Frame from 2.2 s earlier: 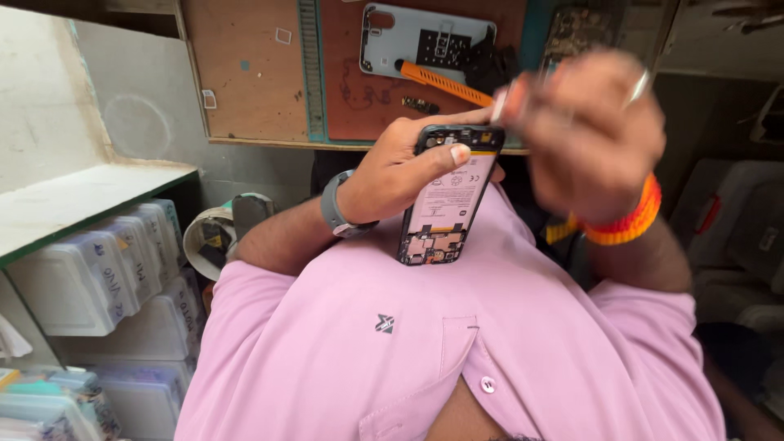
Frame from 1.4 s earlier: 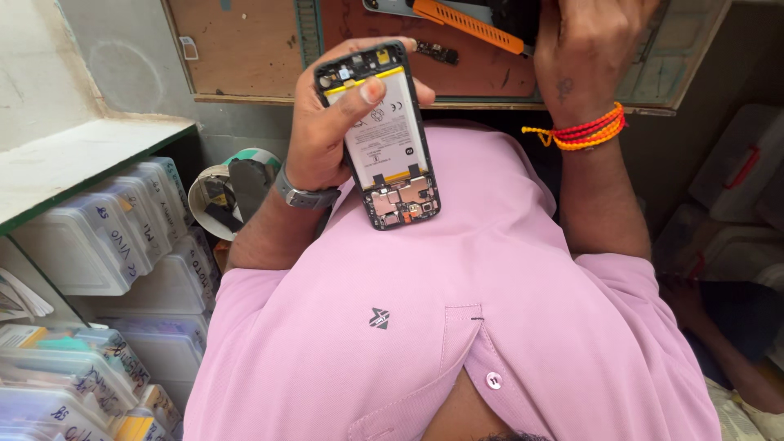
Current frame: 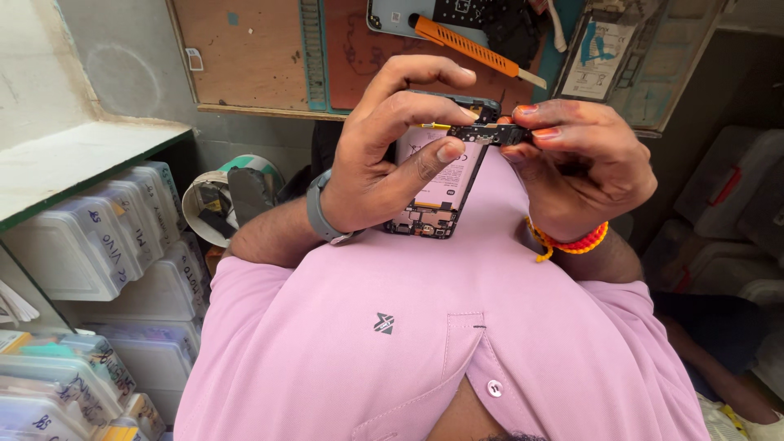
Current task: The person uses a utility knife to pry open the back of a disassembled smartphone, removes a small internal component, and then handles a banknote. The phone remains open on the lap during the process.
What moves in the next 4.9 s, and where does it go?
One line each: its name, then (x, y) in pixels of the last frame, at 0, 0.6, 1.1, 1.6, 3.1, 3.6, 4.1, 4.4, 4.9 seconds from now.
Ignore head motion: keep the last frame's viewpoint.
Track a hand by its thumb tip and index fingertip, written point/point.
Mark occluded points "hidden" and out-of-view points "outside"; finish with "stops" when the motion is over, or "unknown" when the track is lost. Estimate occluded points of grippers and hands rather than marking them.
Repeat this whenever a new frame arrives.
opened smartphone with exposed battery: (439, 172) (438, 167) (407, 165) (424, 159) (454, 148) (469, 64) (524, 78) (506, 127) (506, 141)
small narrow circuit board: (488, 134) (481, 135) (505, 24) outside outside stops
black plastic motherboard cover: (514, 27) (514, 27) (514, 27) hidden outside (691, 47) outside (659, 24) (703, 20)
left hand: (462, 157)/(462, 116) (455, 158)/(457, 118) (405, 149)/(394, 73) (428, 155)/(416, 64) (454, 126)/(448, 58) (415, 64)/(378, 18) (474, 133)/(485, 83) (499, 143)/(513, 85) (502, 158)/(516, 59)
right hand: (510, 140)/(548, 126) (505, 141)/(533, 127) (529, 37)/(533, 30) (517, 5)/outside (613, 15)/outside (605, 82)/(608, 47) (635, 21)/(664, 9) (607, 41)/(630, 6) (649, 80)/(703, 17)

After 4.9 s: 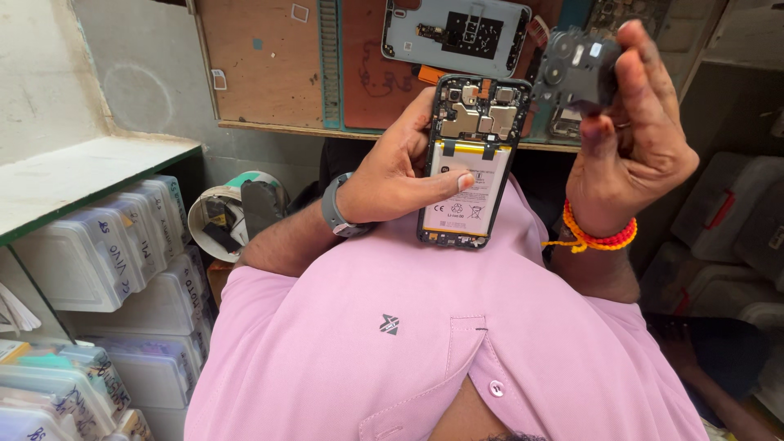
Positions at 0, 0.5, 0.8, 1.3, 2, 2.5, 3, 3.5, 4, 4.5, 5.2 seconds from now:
opened smartphone with exposed battery: (472, 162) (478, 165) (478, 164) (479, 169) (473, 178) (474, 179) (473, 182) (473, 182) (470, 177) stops
black plastic motherboard cover: (578, 71) (490, 118) (492, 116) (495, 126) (489, 137) (487, 138) (487, 143) (488, 142) (487, 132) (484, 138) (489, 130)
left hand: (468, 177)/(478, 91) (461, 177)/(483, 110) (464, 173)/(486, 112) (475, 136)/(488, 140) (468, 146)/(467, 160) (462, 145)/(467, 160) (461, 152)/(468, 164) (467, 153)/(463, 167) (465, 149)/(471, 156) (465, 166)/(460, 164) (469, 129)/(474, 125)
right hand: (589, 112)/(628, 61) (503, 147)/(513, 123) (504, 152)/(513, 127) (510, 154)/(511, 132) (531, 116)/(528, 114) (526, 147)/(522, 109) (526, 150)/(522, 112) (525, 130)/(518, 117) (501, 159)/(510, 104) (499, 156)/(503, 104) (513, 116)/(504, 99)

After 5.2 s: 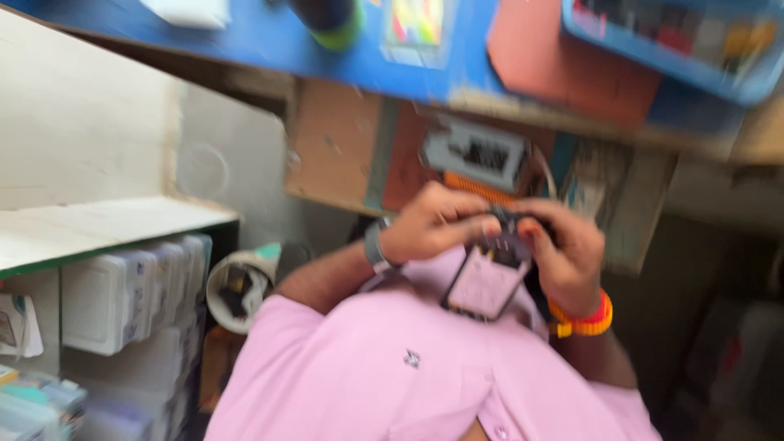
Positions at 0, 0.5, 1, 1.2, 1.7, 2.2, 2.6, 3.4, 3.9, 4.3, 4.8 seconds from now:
opened smartphone with exposed battery: (492, 266) (500, 252) (517, 229) (489, 230) (480, 223) (488, 223) (498, 231) (490, 254) (475, 253) (461, 249) (459, 230)
black plastic motherboard cover: (506, 230) (524, 215) (533, 188) (501, 184) (490, 182) (500, 182) (516, 193) (505, 217) (488, 214) (468, 212) (458, 194)
left hand: (491, 227)/(494, 226) (501, 228)/(483, 243) (504, 210)/(491, 230) (474, 212)/(458, 226) (437, 193)/(459, 200) (458, 189)/(479, 195) (481, 182)/(495, 194) (489, 198)/(500, 204) (490, 236)/(493, 224) (475, 232)/(487, 223) (462, 218)/(471, 196)
right hand: (525, 224)/(518, 211) (563, 212)/(534, 196) (586, 174)/(566, 189) (534, 185)/(540, 173) (546, 154)/(539, 162) (534, 181)/(546, 158) (557, 176)/(538, 184) (525, 222)/(523, 231) (513, 225)/(493, 221) (499, 225)/(486, 234) outside

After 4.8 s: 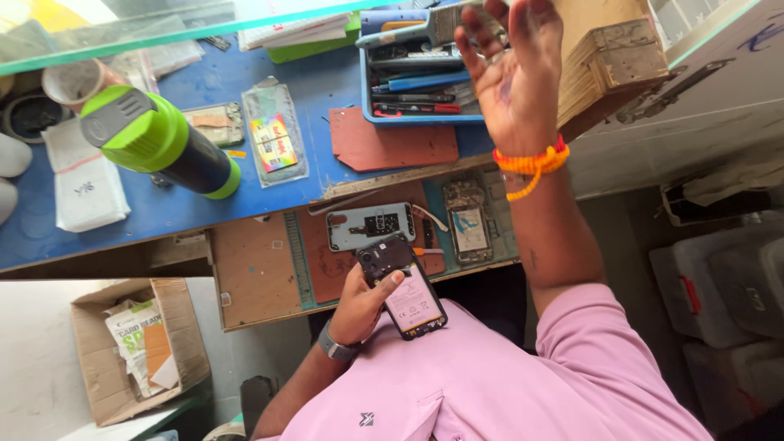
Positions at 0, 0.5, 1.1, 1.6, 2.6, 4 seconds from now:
opened smartphone with exposed battery: (402, 287) (369, 280) (425, 259) (413, 250) (412, 240) (447, 302)
black plastic motherboard cover: (386, 257) (362, 243) (423, 212) (407, 197) (400, 196) (457, 266)
folded banknotes: hidden (527, 39) (467, 208) (439, 225) (440, 229) (667, 202)
left hand: (398, 274)/(398, 254) (377, 262)/(345, 221) (433, 231)/(445, 233) (408, 214)/(415, 231) (416, 220)/(408, 222) (458, 293)/(452, 247)
right hand: (524, 24)/outside (514, 54)/(527, 42) (479, 210)/(491, 196) (468, 239)/(470, 234) (452, 249)/(468, 224) (661, 219)/(702, 226)

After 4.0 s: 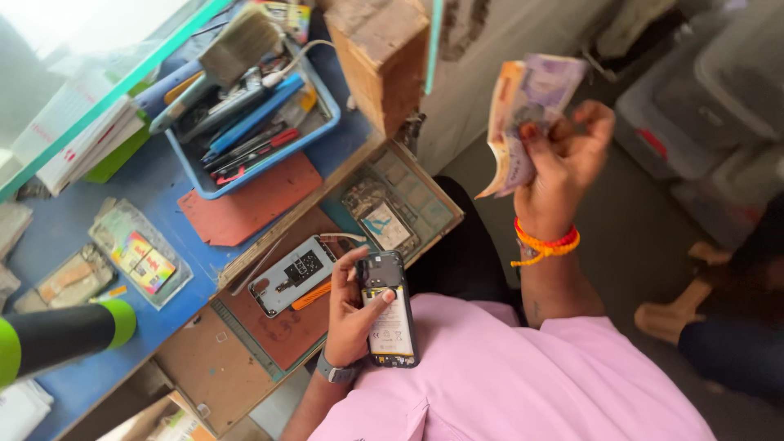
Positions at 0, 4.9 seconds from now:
opened smartphone with exposed battery: (387, 309) (444, 315)
black plastic motherboard cover: (381, 269) (455, 276)
left hand: (392, 295)/(368, 253) (454, 317)/(464, 301)
right hand: (531, 132)/(569, 120) (767, 215)/outside

